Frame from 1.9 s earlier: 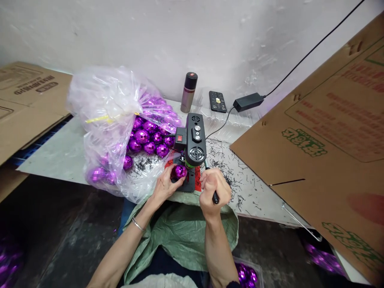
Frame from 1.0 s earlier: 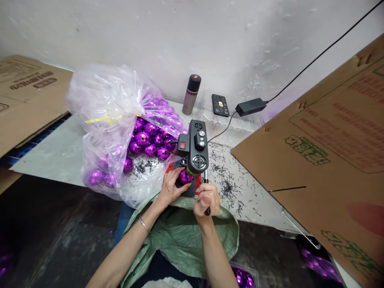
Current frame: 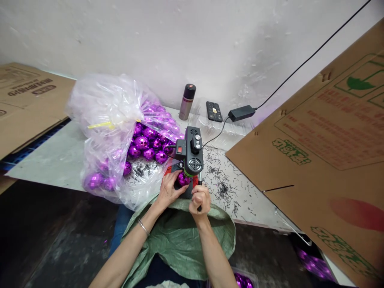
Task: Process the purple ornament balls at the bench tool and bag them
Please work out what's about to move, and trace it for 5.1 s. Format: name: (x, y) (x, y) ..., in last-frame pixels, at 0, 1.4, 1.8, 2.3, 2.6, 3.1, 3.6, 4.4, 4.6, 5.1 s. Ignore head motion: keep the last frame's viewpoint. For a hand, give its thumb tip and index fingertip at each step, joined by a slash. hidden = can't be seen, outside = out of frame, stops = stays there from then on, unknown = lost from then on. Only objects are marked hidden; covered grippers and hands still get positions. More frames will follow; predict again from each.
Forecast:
black drill press lever: (200, 206) (209, 201) (214, 198) (215, 198) (215, 200) (210, 203) (204, 206) (198, 206) (204, 206) (210, 202)
purple ornament ball: (161, 157) (164, 155) (164, 175) (178, 175) (179, 176) (183, 178) (184, 178) (183, 178) (183, 178) (181, 211)
left hand: (185, 183)/(182, 171) (167, 159)/(162, 152) (160, 173)/(163, 169) (182, 179)/(175, 168) (183, 181)/(177, 168) (187, 184)/(181, 171) (186, 185)/(181, 172) (186, 184)/(181, 171) (186, 184)/(181, 171) (180, 220)/(187, 206)
right hand: (200, 197)/(192, 200) (205, 186)/(197, 197) (207, 179)/(203, 195) (208, 178)/(202, 193) (208, 179)/(201, 193) (206, 187)/(198, 198) (204, 195)/(193, 199) (199, 196)/(192, 200) (204, 190)/(195, 198) (207, 186)/(197, 196)

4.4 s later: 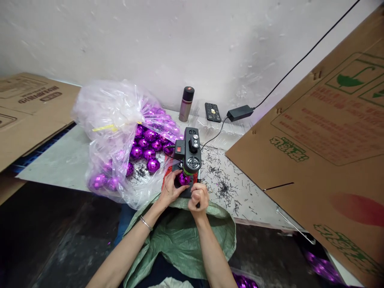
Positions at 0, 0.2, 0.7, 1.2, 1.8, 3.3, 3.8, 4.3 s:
black drill press lever: (198, 203) (204, 203) (209, 199) (207, 199) (212, 195) (204, 202) (203, 203) (199, 204)
purple ornament ball: (184, 178) (184, 179) (182, 211) hidden hidden hidden hidden hidden
purple ornament ball: (153, 166) (153, 166) (153, 166) (154, 165) (173, 180) (184, 178) stops
left hand: (187, 184)/(181, 171) (187, 184)/(181, 171) (182, 219)/(188, 205) (157, 166)/(154, 157) (173, 180)/(169, 171) (187, 184)/(184, 171) stops
right hand: (199, 194)/(192, 199) (203, 188)/(195, 195) (205, 183)/(197, 194) (204, 184)/(196, 196) (206, 178)/(201, 194) (202, 191)/(194, 197) (201, 192)/(193, 198) (199, 192)/(191, 198)

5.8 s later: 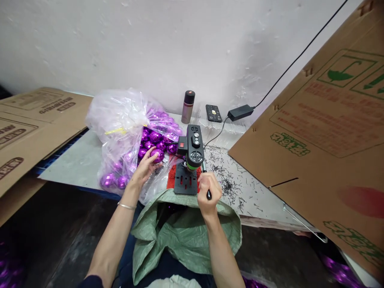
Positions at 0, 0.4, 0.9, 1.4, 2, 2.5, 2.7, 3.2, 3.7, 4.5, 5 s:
black drill press lever: (208, 192) (211, 190) (215, 187) (213, 189) (214, 190) (213, 190) (212, 193) (206, 197) (206, 197) (215, 190) (211, 194)
purple ornament ball: (157, 156) (171, 175) (179, 174) (185, 177) (189, 177) (188, 176) (188, 177) (188, 177) (188, 177) (188, 176) (183, 215)
left hand: (158, 154)/(157, 147) (168, 171)/(172, 170) (181, 175)/(177, 167) (189, 182)/(183, 170) (190, 185)/(186, 172) (192, 182)/(187, 170) (192, 183)/(187, 170) (192, 183)/(187, 171) (192, 182)/(188, 171) (191, 182)/(187, 169) (177, 199)/(176, 182)
right hand: (205, 179)/(199, 191) (207, 175)/(201, 187) (208, 171)/(203, 185) (209, 174)/(202, 186) (208, 175)/(201, 186) (208, 176)/(200, 186) (207, 178)/(200, 189) (204, 186)/(197, 192) (204, 187)/(197, 194) (209, 176)/(201, 188) (207, 179)/(200, 191)

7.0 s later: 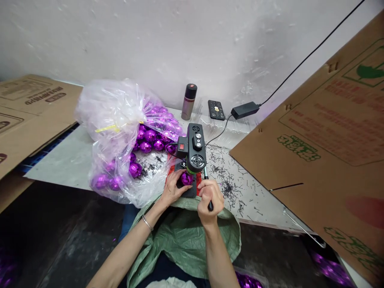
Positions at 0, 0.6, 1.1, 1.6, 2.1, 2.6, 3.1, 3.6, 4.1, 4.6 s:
black drill press lever: (210, 203) (206, 204) (206, 204) (217, 195) (209, 201) (209, 201) (218, 194) (217, 196) (207, 204) (206, 204)
purple ornament ball: (187, 178) (187, 179) (186, 179) (185, 180) (172, 245) hidden hidden hidden hidden hidden
purple ornament ball: (136, 170) (136, 170) (136, 170) (136, 170) (138, 171) (150, 171) (174, 179) (185, 177) stops
left hand: (190, 185)/(186, 170) (190, 184)/(186, 171) (190, 184)/(186, 170) (188, 185)/(184, 171) (143, 176)/(142, 165) (154, 167)/(150, 163) (169, 176)/(173, 174) (188, 183)/(183, 170) (190, 184)/(184, 170) (191, 184)/(185, 170)
right hand: (206, 189)/(197, 198) (204, 193)/(196, 199) (205, 194)/(195, 198) (212, 178)/(203, 193) (207, 185)/(199, 198) (206, 187)/(198, 198) (212, 175)/(205, 192) (210, 177)/(203, 191) (205, 189)/(196, 197) (205, 193)/(196, 199)

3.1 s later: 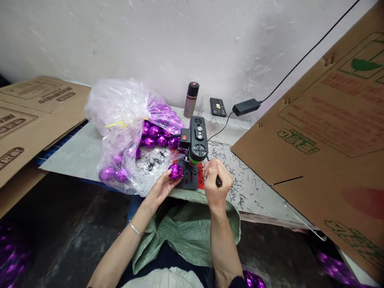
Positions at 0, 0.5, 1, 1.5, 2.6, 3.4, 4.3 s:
black drill press lever: (218, 180) (217, 183) (208, 191) (207, 192) (217, 185) (210, 189) (217, 182)
purple ornament ball: (176, 172) (187, 171) (189, 170) (189, 171) (189, 171) hidden hidden
purple ornament ball: hidden hidden hidden hidden (143, 142) (147, 138) (181, 170)
left hand: (172, 169)/(176, 167) (190, 176)/(185, 164) (192, 177)/(187, 164) (193, 178)/(187, 165) (193, 178)/(187, 164) (150, 145)/(153, 136) (186, 175)/(178, 165)
right hand: (212, 162)/(206, 179) (210, 165)/(204, 179) (206, 178)/(198, 185) (206, 182)/(198, 188) (211, 171)/(203, 183) (208, 175)/(201, 187) (211, 163)/(207, 180)

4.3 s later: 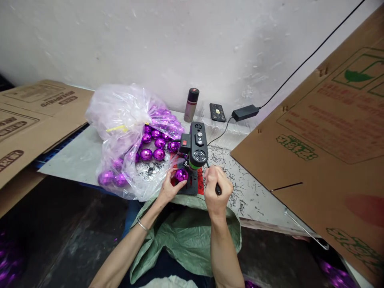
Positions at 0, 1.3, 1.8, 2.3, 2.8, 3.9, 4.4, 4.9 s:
black drill press lever: (217, 188) (207, 199) (207, 198) (218, 189) (212, 196) (216, 192) (216, 194) (207, 199)
purple ornament ball: (181, 175) (189, 175) (188, 175) (186, 179) (182, 217) hidden hidden hidden
purple ornament ball: (159, 154) (159, 154) (159, 154) (159, 154) (159, 156) (186, 173) (189, 177) (189, 177)
left hand: (185, 180)/(178, 169) (193, 184)/(186, 171) (192, 184)/(187, 171) (190, 186)/(186, 173) (164, 159)/(162, 150) (190, 181)/(183, 169) (191, 184)/(185, 171) (192, 184)/(185, 171)
right hand: (211, 169)/(207, 186) (206, 188)/(198, 194) (207, 190)/(198, 194) (212, 174)/(205, 188) (209, 180)/(202, 192) (211, 175)/(204, 188) (210, 177)/(203, 189) (207, 187)/(198, 195)

